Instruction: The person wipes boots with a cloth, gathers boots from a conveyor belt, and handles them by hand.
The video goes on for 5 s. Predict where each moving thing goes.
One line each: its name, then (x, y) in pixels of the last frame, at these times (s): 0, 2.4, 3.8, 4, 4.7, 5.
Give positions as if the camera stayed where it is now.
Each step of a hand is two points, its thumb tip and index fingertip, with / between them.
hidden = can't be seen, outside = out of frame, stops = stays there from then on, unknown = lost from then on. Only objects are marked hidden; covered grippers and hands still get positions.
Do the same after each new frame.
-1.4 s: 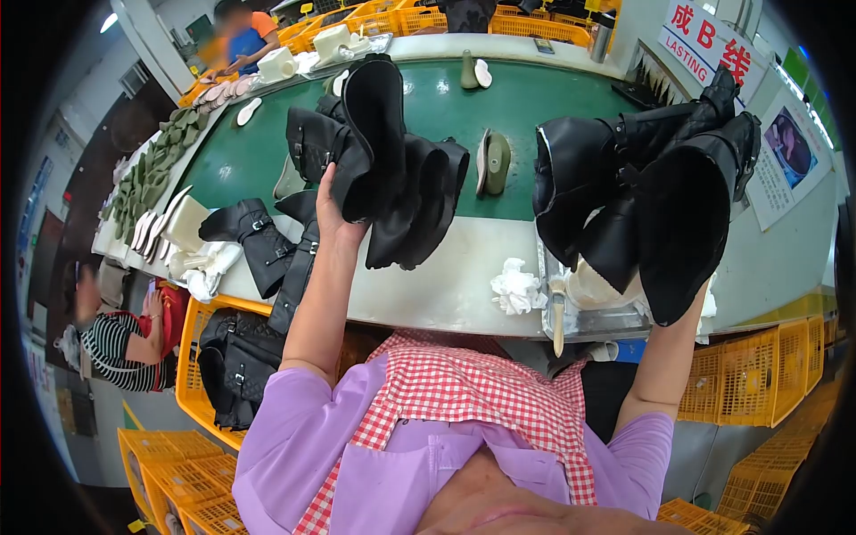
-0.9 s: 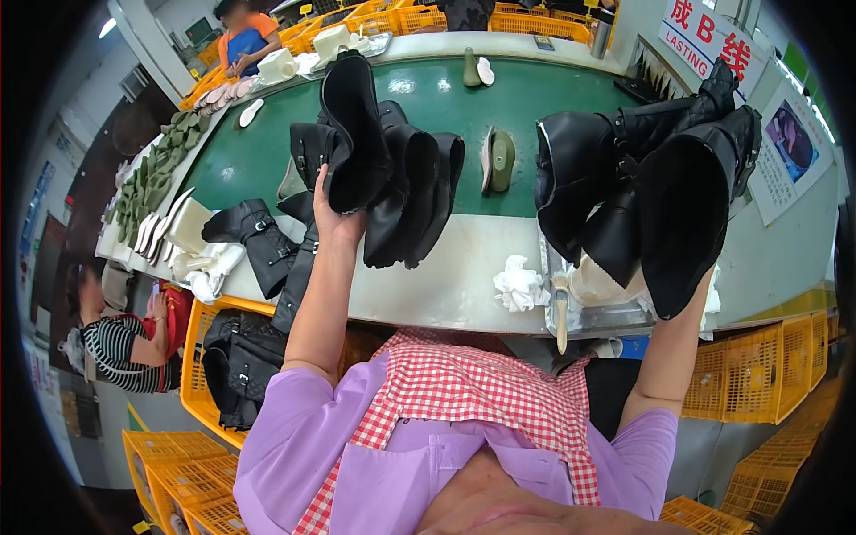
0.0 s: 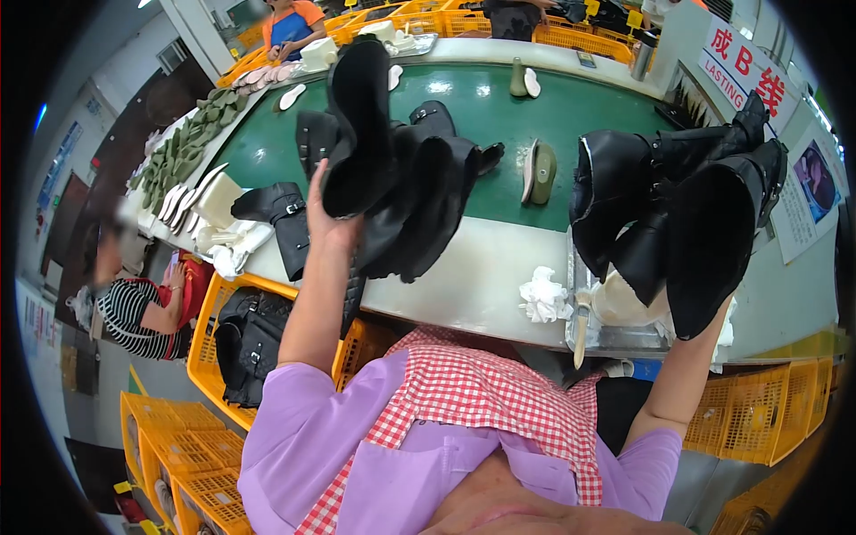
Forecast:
black buckled boot upper: (350, 294) (360, 259) (444, 232) (424, 214) (302, 139) (312, 145)
left hand: (321, 162)/(340, 151) (353, 239)/(346, 229) (418, 234)/(427, 243) (384, 215)/(393, 219) (277, 135)/(277, 143) (260, 144)/(255, 159)

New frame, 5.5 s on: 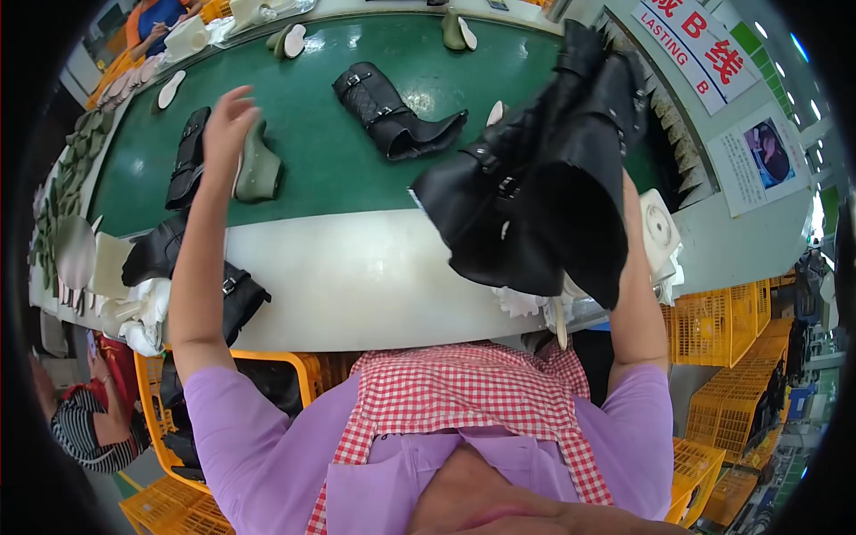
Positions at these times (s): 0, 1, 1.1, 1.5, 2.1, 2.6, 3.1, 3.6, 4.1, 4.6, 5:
black buckled boot upper: (495, 167) (265, 260) (193, 196) hidden (223, 257) (218, 255) (375, 226) (534, 189) (629, 189) (639, 184) (605, 156)
bunch of black quilted boot uppers: (578, 181) (529, 229) (499, 222) (319, 294) (325, 308) (343, 292) (362, 332) (401, 339) (364, 270) (389, 280) (227, 381)
left hand: (254, 109)/(249, 87) (188, 253)/(189, 229) (124, 263)/(103, 236) unknown
right hand: (601, 145)/(577, 134) (549, 169)/(520, 174) (518, 171)/(494, 179) (310, 249)/(310, 252) (312, 281)/(322, 260) (320, 250)/(327, 225) (359, 300)/(356, 254) (502, 245)/(511, 189) (602, 226)/(609, 203) (615, 210)/(620, 187) (607, 184)/(606, 173)

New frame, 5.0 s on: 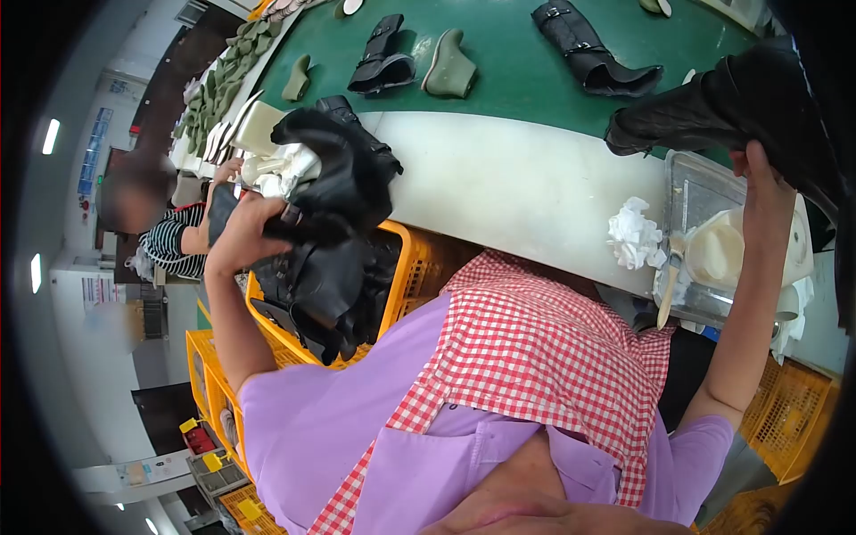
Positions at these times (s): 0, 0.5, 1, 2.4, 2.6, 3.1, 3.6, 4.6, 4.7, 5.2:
black buckled boot upper: (742, 107) (745, 119) (778, 152) (761, 149) (755, 159) (663, 200) (637, 221) (590, 117) (583, 109) (524, 108)
bunch of black quilted boot uppers: (321, 207) (336, 269) (319, 294) stops
crumpled white cloth: (634, 234) (634, 234) (634, 234) (621, 202) (633, 201) hidden hidden (610, 193) stops
left hand: (283, 249)/(284, 218) (333, 283)/(350, 261) (409, 252)/(421, 228) (607, 230)/(632, 204) (609, 245)/(640, 211) (588, 256)/(654, 113) (527, 289)/(633, 216) (570, 174)/(597, 128) (568, 162)/(584, 130) (533, 164)/(537, 150)
right hand: (742, 138)/(745, 132) (721, 148)/(733, 136) (759, 166)/(766, 153) (732, 174)/(749, 151) (714, 180)/(734, 151) (634, 192)/(638, 150) (612, 228)/(599, 188) (629, 205)/(622, 199) (628, 213)/(620, 205) (619, 240)/(612, 209)

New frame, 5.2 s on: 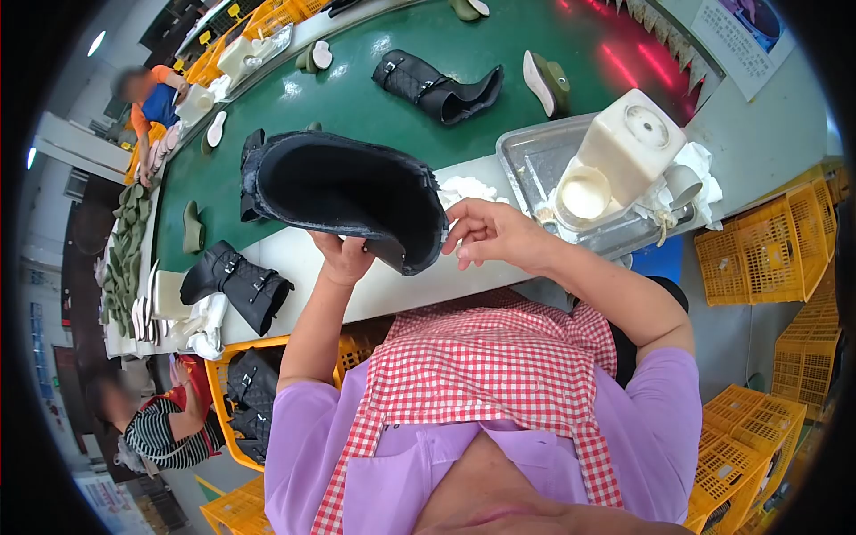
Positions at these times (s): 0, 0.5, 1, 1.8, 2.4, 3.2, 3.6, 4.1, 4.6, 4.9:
black buckled boot upper: (345, 190) (325, 158) (334, 202) (421, 196) (337, 203) (289, 194) (201, 199) (231, 200) stops
large stack of black boot uppers: hidden hidden hidden hidden hidden (303, 18) (303, 18) (303, 18) (333, 27) (346, 27)
left hand: (377, 229)/(368, 219) (363, 225)/(318, 175) (318, 287)/(320, 198) (438, 230)/(408, 156) (366, 267)/(410, 259) (288, 257)/(287, 228) (183, 221)/(191, 219) (251, 125)/(264, 127) (362, 75)/(374, 59) (357, 82)/(358, 64)
right hand: (463, 251)/(446, 230) (490, 206)/(488, 216) (496, 172)/(486, 178) (442, 228)/(436, 211) (455, 255)/(422, 210) (345, 236)/(322, 209) (386, 180)/(382, 172) outside (254, 9)/outside outside

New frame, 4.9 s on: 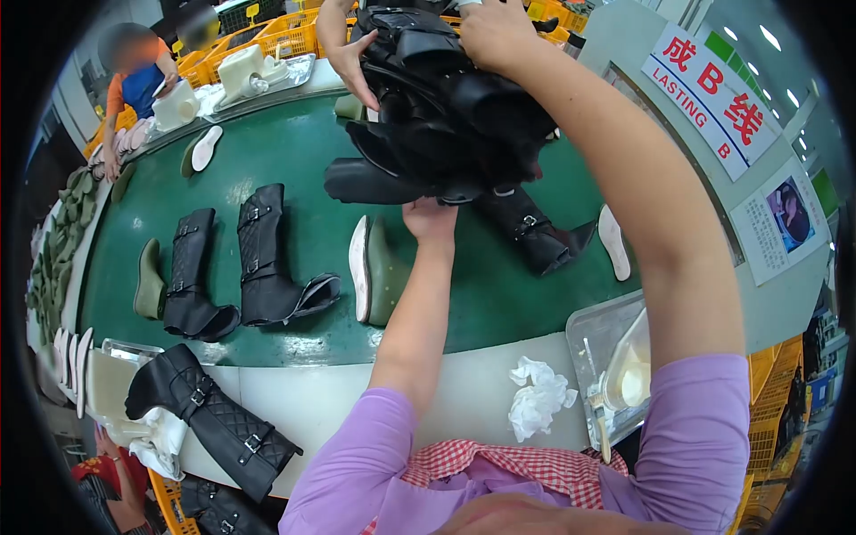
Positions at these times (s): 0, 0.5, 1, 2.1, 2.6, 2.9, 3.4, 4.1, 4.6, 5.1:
black buckled boot upper: (272, 263) (272, 263) (272, 263) (272, 263) (272, 263) (272, 263) (272, 263) (272, 263) (272, 263) (316, 266)
large stack of black boot uppers: (441, 114) (466, 137) (498, 161) outside outside outside stops
left hand: (412, 188)/(420, 163) (401, 169)/(417, 146) (426, 188)/(443, 165) outside outside outside outside outside outside/(405, 527) (305, 303)/(293, 287)
right hand: (461, 53)/(478, 43) (488, 96)/(486, 88) (563, 148)/(553, 105) unknown

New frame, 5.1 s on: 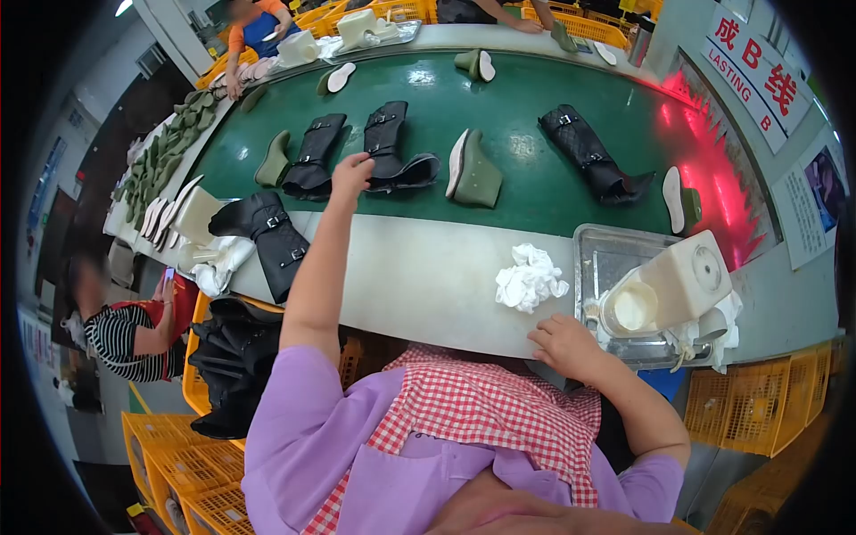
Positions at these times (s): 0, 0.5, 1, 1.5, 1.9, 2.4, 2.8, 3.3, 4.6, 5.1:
black buckled boot upper: (389, 148) (391, 151) (399, 150) (406, 145) (396, 117) (270, 109) (231, 166) stops
pair of black quilted boot uppers: hidden hidden hidden hidden hidden (472, 4) (472, 4) (425, 72) (468, 165) (547, 215)
left hand: (372, 161)/(369, 155) (380, 158)/(360, 154) (391, 155)/(379, 160) (385, 149)/(390, 161) (371, 130)/(374, 132) (241, 124)/(245, 127) (248, 138)/(250, 153) (359, 60)/(386, 66) (433, 176)/(448, 149) (514, 301)/(520, 199)
right hand: (538, 355)/(534, 338) (532, 350)/(532, 334) (528, 346)/(533, 333) (528, 344)/(532, 332) (528, 344)/(531, 331) (529, 341)/(529, 326) (524, 334)/(529, 324) (515, 164)/(514, 161) (472, 181)/(492, 141) (572, 234)/(554, 207)

